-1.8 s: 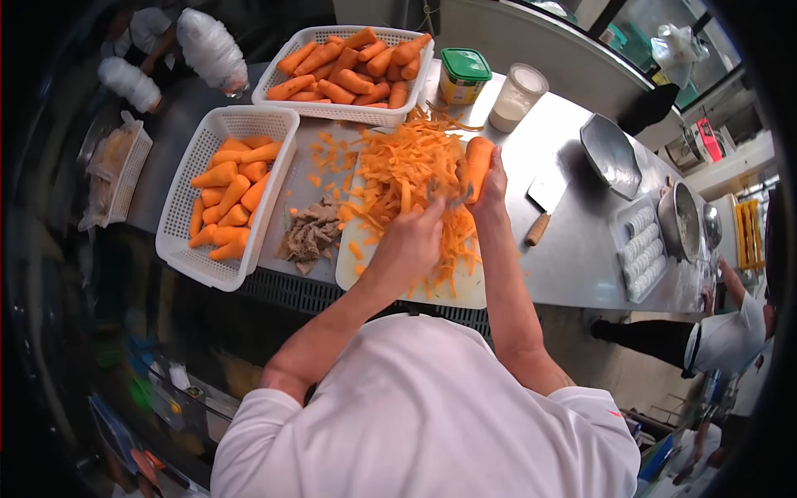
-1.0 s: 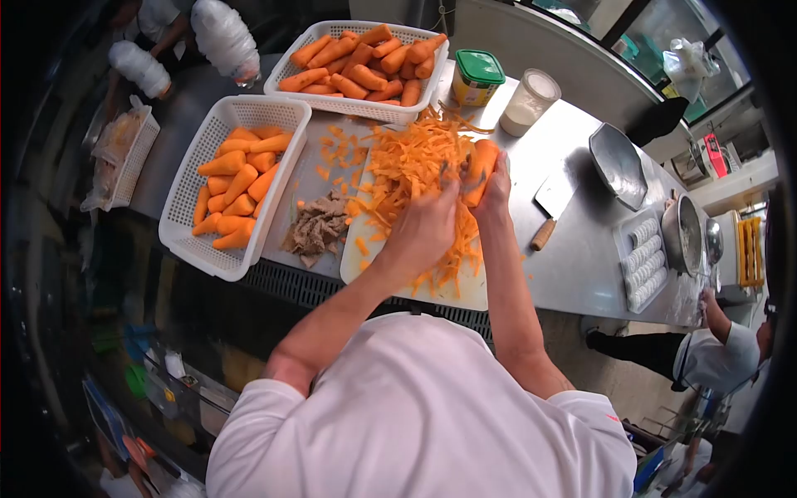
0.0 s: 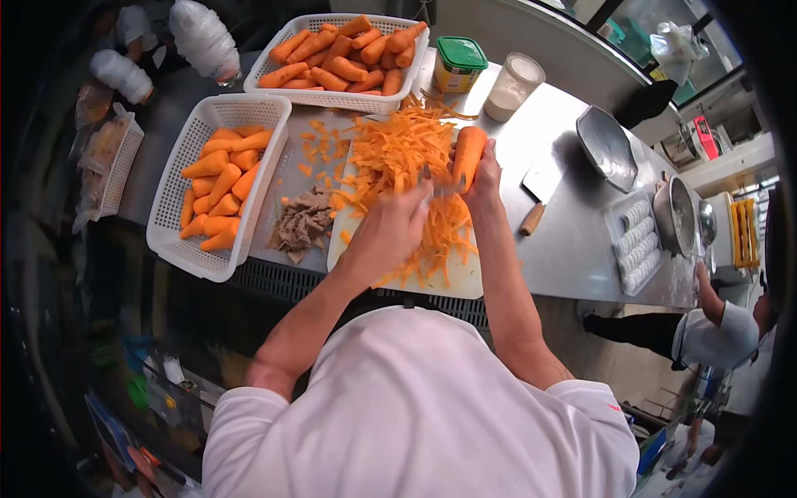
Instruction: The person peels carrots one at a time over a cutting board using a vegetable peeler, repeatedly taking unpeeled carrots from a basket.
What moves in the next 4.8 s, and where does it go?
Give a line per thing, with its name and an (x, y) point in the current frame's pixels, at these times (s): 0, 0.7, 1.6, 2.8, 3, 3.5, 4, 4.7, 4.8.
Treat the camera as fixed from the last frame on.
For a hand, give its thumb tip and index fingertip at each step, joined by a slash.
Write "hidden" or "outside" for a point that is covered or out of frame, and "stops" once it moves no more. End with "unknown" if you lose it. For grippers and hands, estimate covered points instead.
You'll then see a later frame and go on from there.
metal vegetable peeler: (436, 187) (438, 191) (437, 230) (413, 158) (394, 138) (390, 137) (394, 146) (394, 146) (424, 174)
tapered orange carrot: (468, 157) (463, 155) (473, 156) (432, 213) (439, 211) (436, 208) (437, 206) (448, 218) (437, 215)
left hand: (429, 208)/(431, 194) (432, 215)/(434, 195) (426, 241)/(433, 221) (396, 108)/(398, 117) (380, 98)/(381, 106) (384, 100)/(380, 106) (379, 105)/(374, 114) (377, 110)/(373, 119) (404, 118)/(401, 126)
right hand: (494, 140)/(464, 135) (488, 137)/(458, 134) (499, 142)/(471, 132) (422, 223)/(419, 201) (433, 235)/(430, 207) (433, 233)/(433, 199) (438, 231)/(440, 202) (439, 226)/(447, 197) (429, 227)/(435, 199)

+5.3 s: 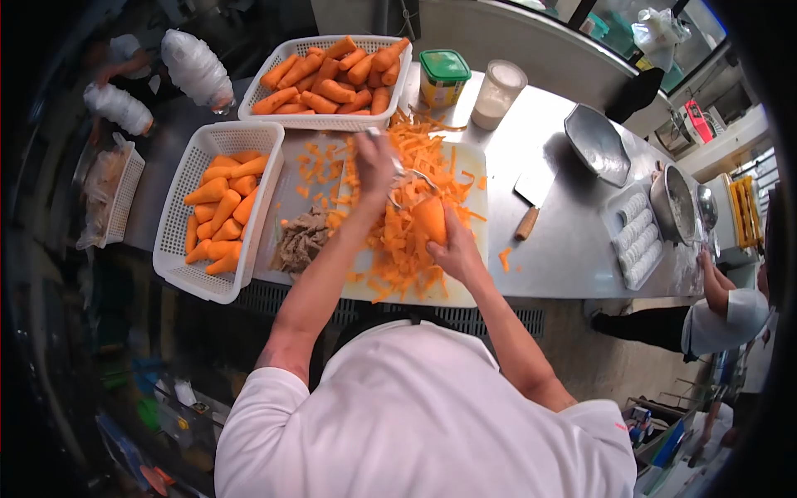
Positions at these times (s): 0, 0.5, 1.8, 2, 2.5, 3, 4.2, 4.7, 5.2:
metal vegetable peeler: (400, 173) (376, 160) (373, 154) (413, 181) (405, 178) (339, 237) (318, 220) (429, 225) (434, 193)
tapered orange carrot: (431, 220) (438, 226) (435, 223) (428, 223) (429, 220) (373, 200) (240, 217) stops
stout orange carrot: (335, 91) (335, 91) (335, 91) (335, 91) (335, 91) (335, 91) (404, 116) (474, 159) (468, 170)
left hand: (378, 134)/(375, 144) (361, 127)/(355, 136) (352, 121)/(351, 129) (385, 127)/(384, 135) (384, 130)/(382, 137) (321, 205)/(320, 214) (320, 230)/(317, 210) (421, 242)/(425, 221) (429, 222)/(432, 201)
right hand: (432, 241)/(439, 203) (439, 243)/(447, 205) (430, 241)/(441, 201) (422, 241)/(425, 212) (430, 241)/(440, 204) (360, 203)/(365, 181) (430, 84)/(394, 93) (505, 143)/(477, 139) (496, 152)/(467, 151)

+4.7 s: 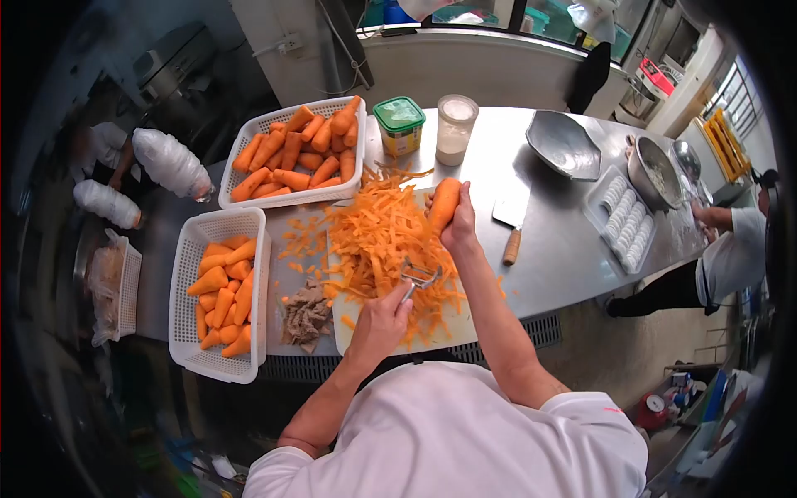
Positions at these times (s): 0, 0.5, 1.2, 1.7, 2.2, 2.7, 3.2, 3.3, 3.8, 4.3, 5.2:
metal vegetable peeler: (412, 283) (408, 255) (408, 274) (413, 284) (402, 256) (401, 226) (407, 265) (410, 281) (396, 233) (398, 223) (406, 281)
stout orange carrot: (443, 204) (440, 217) (438, 223) (440, 225) (436, 225) (424, 236) (432, 225) (436, 224) (428, 229) (425, 229) (435, 217)
left hand: (408, 300)/(408, 280) (410, 282)/(408, 262) (408, 290)/(405, 271) (415, 307)/(414, 289) (404, 274)/(400, 254) (408, 250)/(402, 231) (410, 284)/(407, 266) (406, 297)/(404, 278) (400, 251)/(394, 233) (401, 245)/(398, 229) (399, 287)/(397, 267)
right hand: (468, 182)/(441, 185) (461, 193)/(435, 200) (455, 196)/(435, 199) (462, 203)/(433, 203) (457, 199)/(432, 204) (444, 204)/(415, 210) (455, 196)/(425, 200) (459, 197)/(432, 202) (447, 199)/(424, 204) (445, 199)/(416, 203) (461, 197)/(433, 196)

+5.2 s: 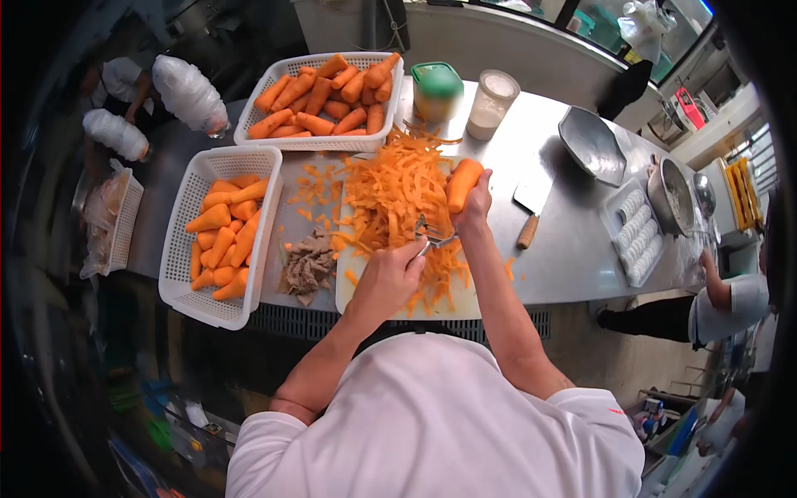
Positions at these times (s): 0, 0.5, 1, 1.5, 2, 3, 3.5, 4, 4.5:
metal vegetable peeler: (428, 242) (416, 181) (420, 191) (427, 233) (433, 251) (350, 211) (421, 210) (424, 204) (392, 180)
stout orange carrot: (462, 184) (448, 194) (443, 192) (454, 186) (458, 184) (437, 245) (437, 243) (432, 231) (442, 244)
left hand: (421, 246)/(421, 226) (414, 201)/(410, 180) (425, 215)/(422, 197) (425, 255)/(426, 235) (426, 265)/(429, 245) (327, 157)/(334, 161) (417, 162)/(416, 172) (416, 157)/(412, 166) (373, 138)/(372, 146)
right hand: (492, 170)/(462, 163) (476, 170)/(443, 169) (467, 170)/(437, 166) (480, 168)/(451, 163) (486, 171)/(456, 162) (429, 245)/(424, 214) (428, 262)/(427, 237) (427, 255)/(437, 233) (433, 256)/(439, 228)

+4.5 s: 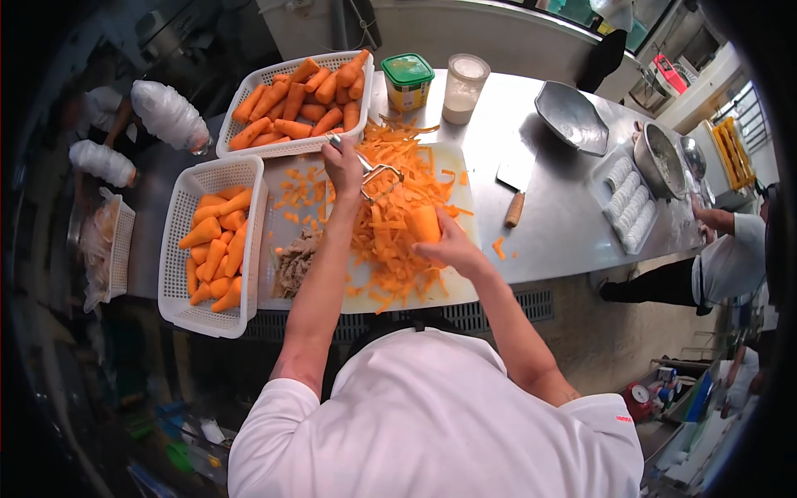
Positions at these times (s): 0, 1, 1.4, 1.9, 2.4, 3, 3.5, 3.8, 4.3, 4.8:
metal vegetable peeler: (370, 172) (374, 173) (409, 188) (408, 186) (390, 174) (396, 183) (379, 175) (376, 176) (357, 183) (308, 261)
stout orange carrot: (425, 229) (430, 237) (424, 224) (428, 216) (423, 215) (420, 216) (419, 220) (419, 224) (410, 223) (214, 226)
left hand: (346, 133)/(347, 142) (358, 141)/(362, 153) (380, 141)/(379, 151) (382, 134)/(384, 146) (367, 132)/(367, 143) (371, 138)/(371, 149) (355, 134)/(355, 145) (351, 138)/(351, 146) (328, 150)/(324, 158) (281, 257)/(284, 260)
right hand: (417, 242)/(421, 213) (433, 259)/(431, 219) (426, 249)/(437, 206) (418, 233)/(425, 205) (428, 235)/(435, 198) (417, 238)/(424, 213) (422, 239)/(427, 202) (424, 240)/(427, 201) (417, 243)/(411, 208) (263, 203)/(258, 171)

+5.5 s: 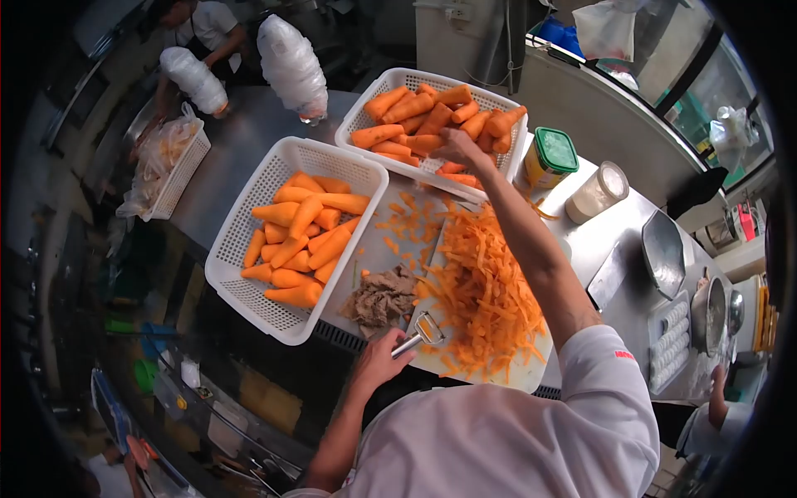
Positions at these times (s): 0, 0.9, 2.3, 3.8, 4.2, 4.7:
metal vegetable peeler: (415, 339) (533, 323) (550, 284) (550, 281) (546, 291) (548, 278)
long orange carrot: (425, 143) (563, 261) (550, 274) (548, 279) (549, 281) (541, 279)
left hand: (414, 353)/(404, 338) (525, 340)/(534, 317) (546, 309)/(548, 292) (541, 306)/(543, 285) (540, 311)/(542, 288) (541, 300)/(541, 283)
right hand: (434, 158)/(439, 138) (591, 252)/(567, 242) (580, 263)/(556, 250) (579, 265)/(553, 255) (580, 264)/(554, 255) (571, 261)/(547, 250)

